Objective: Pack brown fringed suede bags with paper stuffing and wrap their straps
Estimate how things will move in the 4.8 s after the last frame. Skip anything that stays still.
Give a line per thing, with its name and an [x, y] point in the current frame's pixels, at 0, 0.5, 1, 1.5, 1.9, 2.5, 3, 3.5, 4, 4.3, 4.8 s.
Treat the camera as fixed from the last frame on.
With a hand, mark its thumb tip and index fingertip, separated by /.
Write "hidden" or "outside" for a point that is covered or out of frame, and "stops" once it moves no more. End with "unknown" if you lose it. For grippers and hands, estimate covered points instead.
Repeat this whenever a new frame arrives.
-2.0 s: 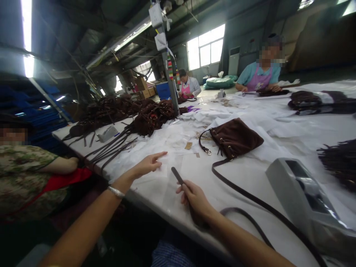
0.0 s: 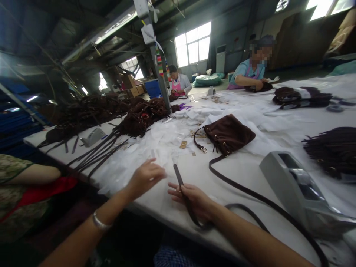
brown suede bag with long strap: [229, 134] [232, 137] [231, 140] [223, 146] [219, 149] [217, 148] [219, 146] [217, 148] [219, 146] [219, 147] [204, 160]
long translucent white strap sleeve: [163, 174] [156, 214] [165, 237] [157, 255] [143, 248] [142, 245] [141, 236] [123, 234] [132, 236] [136, 248] outside
left hand: [163, 175]/[164, 175] [149, 224]/[152, 227] [168, 238]/[182, 239] [142, 225]/[145, 217] [153, 245]/[167, 239] [132, 235]/[132, 226] [140, 231]/[142, 226] [123, 229]/[122, 226] [132, 230]/[133, 227] [138, 241]/[138, 235] [108, 256]/[111, 248]
right hand: [182, 187]/[178, 190] [188, 178]/[183, 177] [175, 201]/[167, 200] outside outside [160, 228]/[157, 228] [160, 228]/[156, 239] [155, 250]/outside [155, 250]/outside [160, 262]/[159, 263] [134, 257]/[123, 227]

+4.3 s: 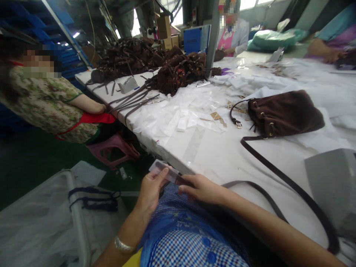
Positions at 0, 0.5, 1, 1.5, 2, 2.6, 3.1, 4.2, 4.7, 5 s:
brown suede bag with long strap: [285, 114] [267, 119] [247, 123] [254, 123] [284, 124] [302, 120] [303, 117] [305, 124] [294, 124] [292, 121]
long translucent white strap sleeve: [164, 171] [125, 164] [129, 166] [158, 203] [146, 196] [145, 177] [153, 175] [160, 169] [179, 169] [170, 168]
left hand: [166, 168]/[165, 165] [147, 167]/[147, 164] [149, 173]/[152, 169] [146, 193]/[159, 197] unknown
right hand: [181, 186]/[178, 187] [163, 175]/[156, 155] [155, 180]/[152, 161] [178, 198]/[177, 204] [200, 168]/[202, 174] [213, 169]/[204, 170] [210, 148]/[199, 155] [186, 173]/[189, 173] [196, 174]/[195, 169] [201, 161]/[199, 155]

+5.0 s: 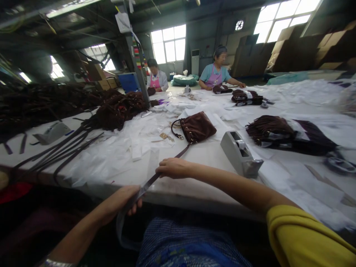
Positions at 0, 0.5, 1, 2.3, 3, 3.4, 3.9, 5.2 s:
brown suede bag with long strap: [198, 127] [197, 130] [195, 133] [197, 135] [196, 135] [202, 129] [193, 133] [191, 134]
long translucent white strap sleeve: [132, 202] [141, 187] [149, 178] [156, 172] [162, 175] [158, 177] [149, 182] [176, 172]
left hand: [141, 185]/[144, 198] [151, 173]/[153, 183] [162, 164]/[164, 171] [170, 157]/[171, 164] [175, 152]/[177, 160] [144, 196]/[141, 183] [146, 189]/[151, 181] [158, 176]/[162, 175]
right hand: [161, 178]/[158, 174] [171, 163]/[168, 163] [176, 155]/[173, 157] [178, 154]/[175, 149] [178, 154]/[174, 155] [190, 145]/[187, 148] [163, 178]/[154, 177] [188, 173]/[183, 172]

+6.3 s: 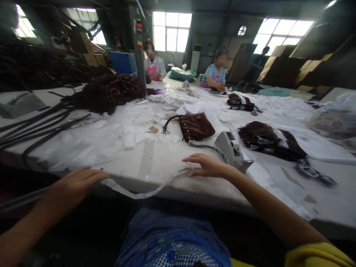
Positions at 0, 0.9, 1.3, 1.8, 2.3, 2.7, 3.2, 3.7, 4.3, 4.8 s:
long translucent white strap sleeve: [146, 195] [176, 212] [179, 200] [181, 200] [186, 194] [190, 190] [194, 186] [193, 183] [188, 186] [183, 188]
left hand: [86, 183]/[107, 177] [158, 160]/[167, 161] [162, 156]/[164, 152] [160, 156]/[162, 155] [160, 155]/[159, 155] [172, 155]/[167, 161] [168, 155]/[168, 158] [168, 157]/[170, 156] [169, 156]/[170, 160] [168, 156]/[168, 158]
right hand: [189, 175]/[182, 162] [181, 151]/[181, 153] [180, 159]/[171, 156] [172, 166]/[172, 167] [168, 161]/[168, 161] [170, 163]/[167, 161] [176, 160]/[168, 157] [175, 159]/[171, 160] [173, 159]/[171, 157] [172, 159]/[166, 161]

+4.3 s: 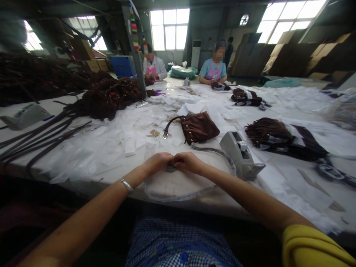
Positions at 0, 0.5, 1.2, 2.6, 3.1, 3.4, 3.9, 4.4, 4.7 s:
long translucent white strap sleeve: [192, 195] [187, 197] [187, 208] [182, 190] [182, 191] [173, 186] [165, 176] [166, 174] [166, 173]
left hand: [171, 162]/[172, 166] [170, 162]/[169, 164] [162, 160]/[163, 164] [165, 159]/[167, 159] [168, 161]/[171, 157] [165, 162]/[165, 160] [167, 162]/[167, 162] [164, 165]/[169, 164] [165, 161]/[165, 161]
right hand: [176, 165]/[173, 163] [174, 165]/[168, 167] [165, 164]/[168, 160] [168, 170]/[168, 167] [175, 169]/[169, 170] [164, 172]/[166, 169] [171, 174]/[170, 173] [174, 175]/[167, 172] [169, 174]/[170, 174]

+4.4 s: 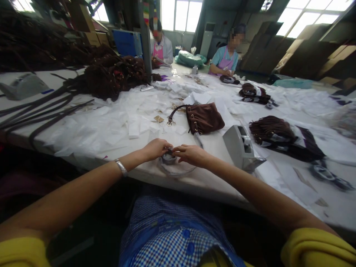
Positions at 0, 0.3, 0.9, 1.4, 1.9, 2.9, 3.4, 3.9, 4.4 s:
brown suede bag with long strap: [205, 119] [204, 119] [204, 119] [204, 121] [204, 122] [210, 123] [214, 125] [209, 124] [207, 124]
long translucent white strap sleeve: [169, 159] [169, 158] [170, 161] [174, 149] [180, 155] [180, 151] [179, 158] [185, 158] [183, 153]
left hand: [168, 151]/[173, 150] [170, 147]/[169, 147] [174, 153]/[181, 151] [170, 150]/[172, 142] [179, 147]/[180, 147] [180, 157]/[178, 150] [179, 167]/[177, 159] [184, 160]/[184, 159] [183, 161]/[183, 156]
right hand: [177, 161]/[170, 157] [172, 160]/[173, 160] [179, 160]/[173, 161] [174, 157]/[172, 157] [185, 161]/[181, 159] [186, 170]/[185, 156] [178, 169]/[180, 168] [184, 170]/[183, 167] [184, 165]/[183, 161]

